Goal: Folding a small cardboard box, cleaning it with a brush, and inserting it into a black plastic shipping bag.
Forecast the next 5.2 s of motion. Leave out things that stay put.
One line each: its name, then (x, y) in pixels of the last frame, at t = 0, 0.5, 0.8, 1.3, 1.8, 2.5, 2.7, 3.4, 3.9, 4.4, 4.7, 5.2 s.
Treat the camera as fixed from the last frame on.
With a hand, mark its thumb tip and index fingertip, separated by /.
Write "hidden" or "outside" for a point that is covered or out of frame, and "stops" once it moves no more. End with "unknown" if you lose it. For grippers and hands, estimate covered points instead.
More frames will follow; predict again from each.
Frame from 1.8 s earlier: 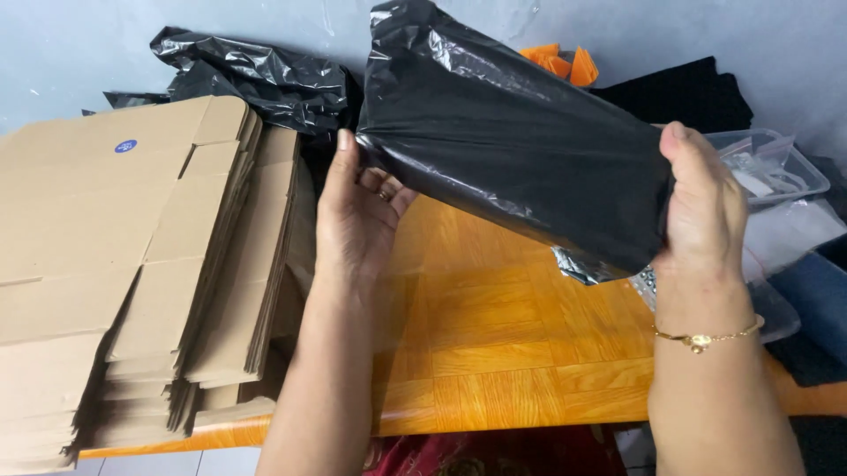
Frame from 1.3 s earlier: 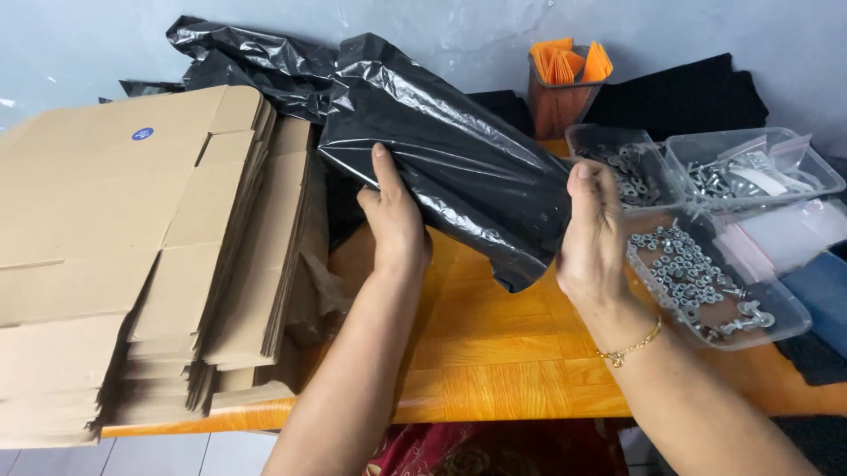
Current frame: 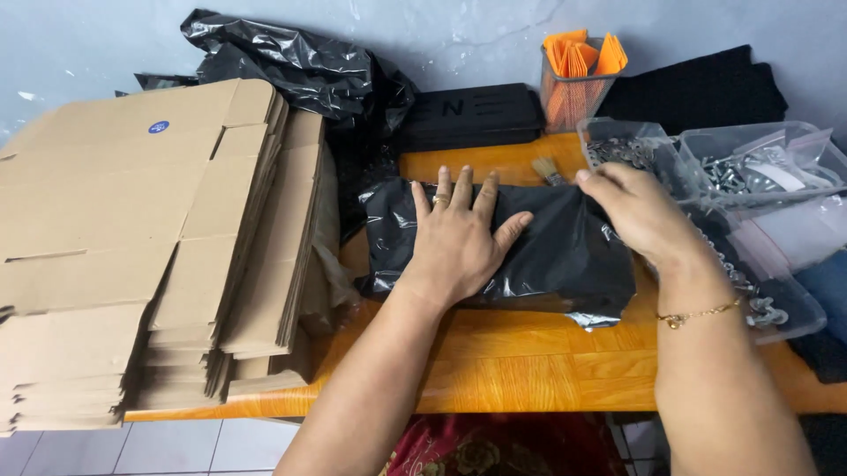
box wrapped in black plastic bag: (503, 247) (503, 261) (497, 255) (498, 257) (497, 259) (493, 260) (486, 255) (480, 190) (484, 194) (486, 192) (503, 201) (510, 218)
left hand: (528, 220)/(492, 172) (528, 228)/(492, 191) (540, 222)/(497, 196) (541, 235)/(501, 200) (527, 229)/(481, 194) (551, 250)/(490, 216) (549, 329)/(528, 190) (532, 219)/(446, 114) (539, 219)/(451, 109) (543, 206)/(442, 107) (548, 159)/(467, 109) (526, 125)/(507, 76)
right hand: (580, 174)/(570, 186) (563, 230)/(591, 218) (572, 221)/(578, 199) (550, 202)/(563, 192) (574, 199)/(581, 208) (574, 196)/(585, 211) (579, 179)/(588, 187) (570, 178)/(592, 145) (615, 149)/(614, 153) (579, 167)/(595, 168) (596, 160)/(608, 166) (609, 151)/(623, 160)

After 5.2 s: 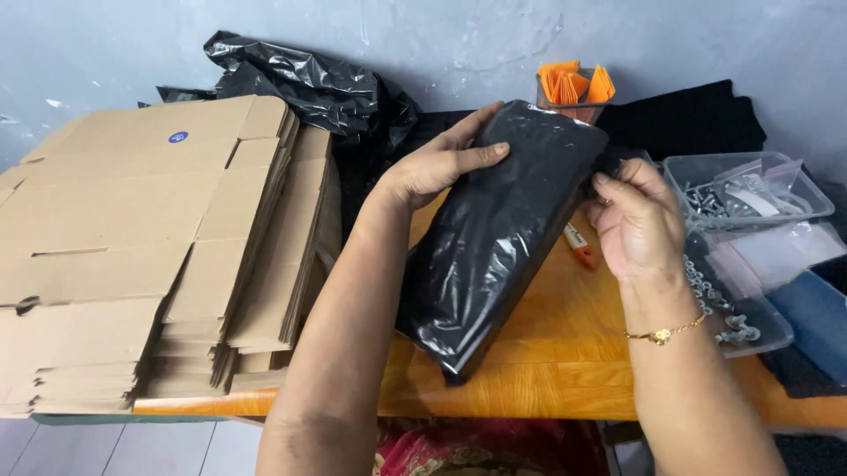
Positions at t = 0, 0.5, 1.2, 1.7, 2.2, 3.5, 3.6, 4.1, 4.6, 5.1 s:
box wrapped in black plastic bag: (500, 231) (516, 258) (522, 274) (487, 243) (482, 249) (483, 226) (485, 226) (444, 209) (480, 139) (452, 117)
left hand: (515, 147)/(501, 102) (510, 133)/(512, 129) (489, 130)/(479, 139) (442, 117)/(443, 129) (443, 122)/(446, 133) (455, 130)/(450, 149) (460, 127)/(451, 150) (432, 171)/(437, 180) (423, 142)/(443, 152) (404, 105)/(392, 134)
right hand: (592, 173)/(605, 181) (604, 161)/(610, 170) (599, 153)/(591, 155) (488, 138)/(505, 119) (493, 143)/(505, 135) (549, 123)/(538, 117) (560, 116)/(537, 110) (534, 115)/(528, 133) (592, 116)/(574, 141) (534, 133)/(541, 141)

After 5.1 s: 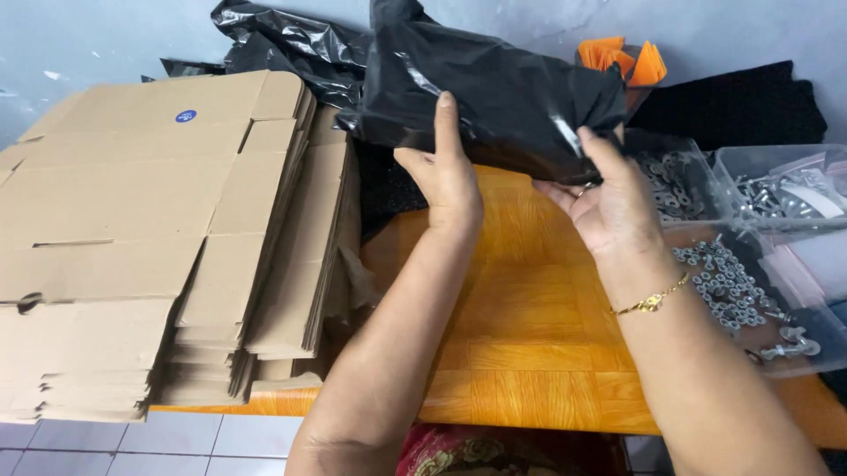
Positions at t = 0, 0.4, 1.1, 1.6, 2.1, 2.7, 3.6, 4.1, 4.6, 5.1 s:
box wrapped in black plastic bag: (492, 100) (502, 123) (477, 116) (513, 155) (532, 185) (540, 217) (539, 205) (535, 201) (538, 205) (542, 203)
left hand: (443, 87)/(422, 118) (412, 89)/(429, 108) (460, 95)/(409, 127) (432, 98)/(331, 102) (439, 104)/(397, 109) (451, 130)/(438, 139) (441, 128)/(414, 145) (417, 132)/(424, 126) (421, 123)/(418, 119) (493, 179)/(422, 137)
right hand: (587, 121)/(590, 130) (599, 122)/(572, 110) (544, 129)/(551, 134) (603, 145)/(602, 123) (612, 175)/(618, 132) (602, 188)/(597, 182) (653, 143)/(655, 149) (654, 133)/(657, 135) (617, 152)/(624, 158) (619, 169)/(667, 144)

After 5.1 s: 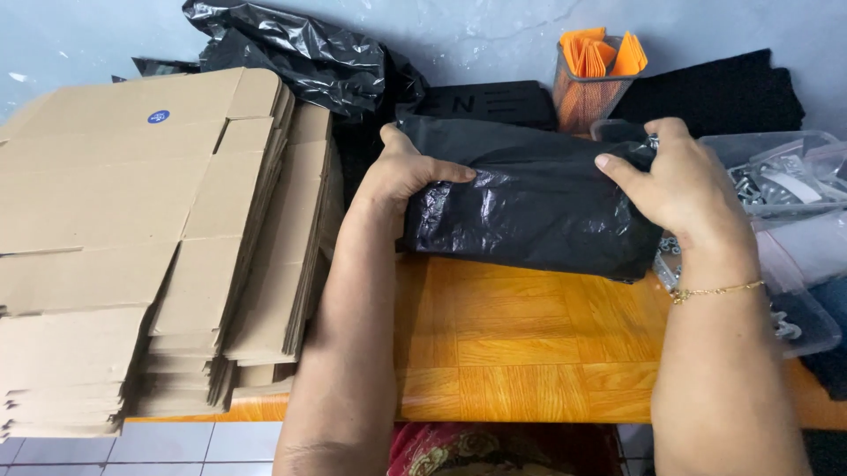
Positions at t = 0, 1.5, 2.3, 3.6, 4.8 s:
box wrapped in black plastic bag: (527, 196) (509, 187) (510, 186) (514, 183) (520, 195)
left hand: (476, 172)/(404, 132) (436, 131)/(429, 130) (437, 127)/(431, 123) (415, 99)/(418, 114) (441, 108)/(399, 108)
right hand: (603, 158)/(650, 133) (575, 152)/(583, 130) (585, 136)/(583, 135) (594, 132)/(591, 131) (600, 137)/(597, 135)

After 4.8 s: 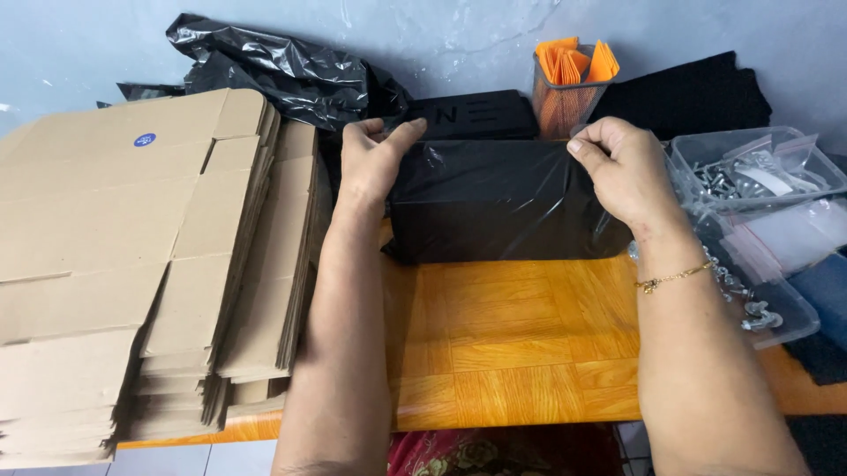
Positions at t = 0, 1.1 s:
left hand: (422, 120)/(381, 122) (418, 145)/(414, 158)

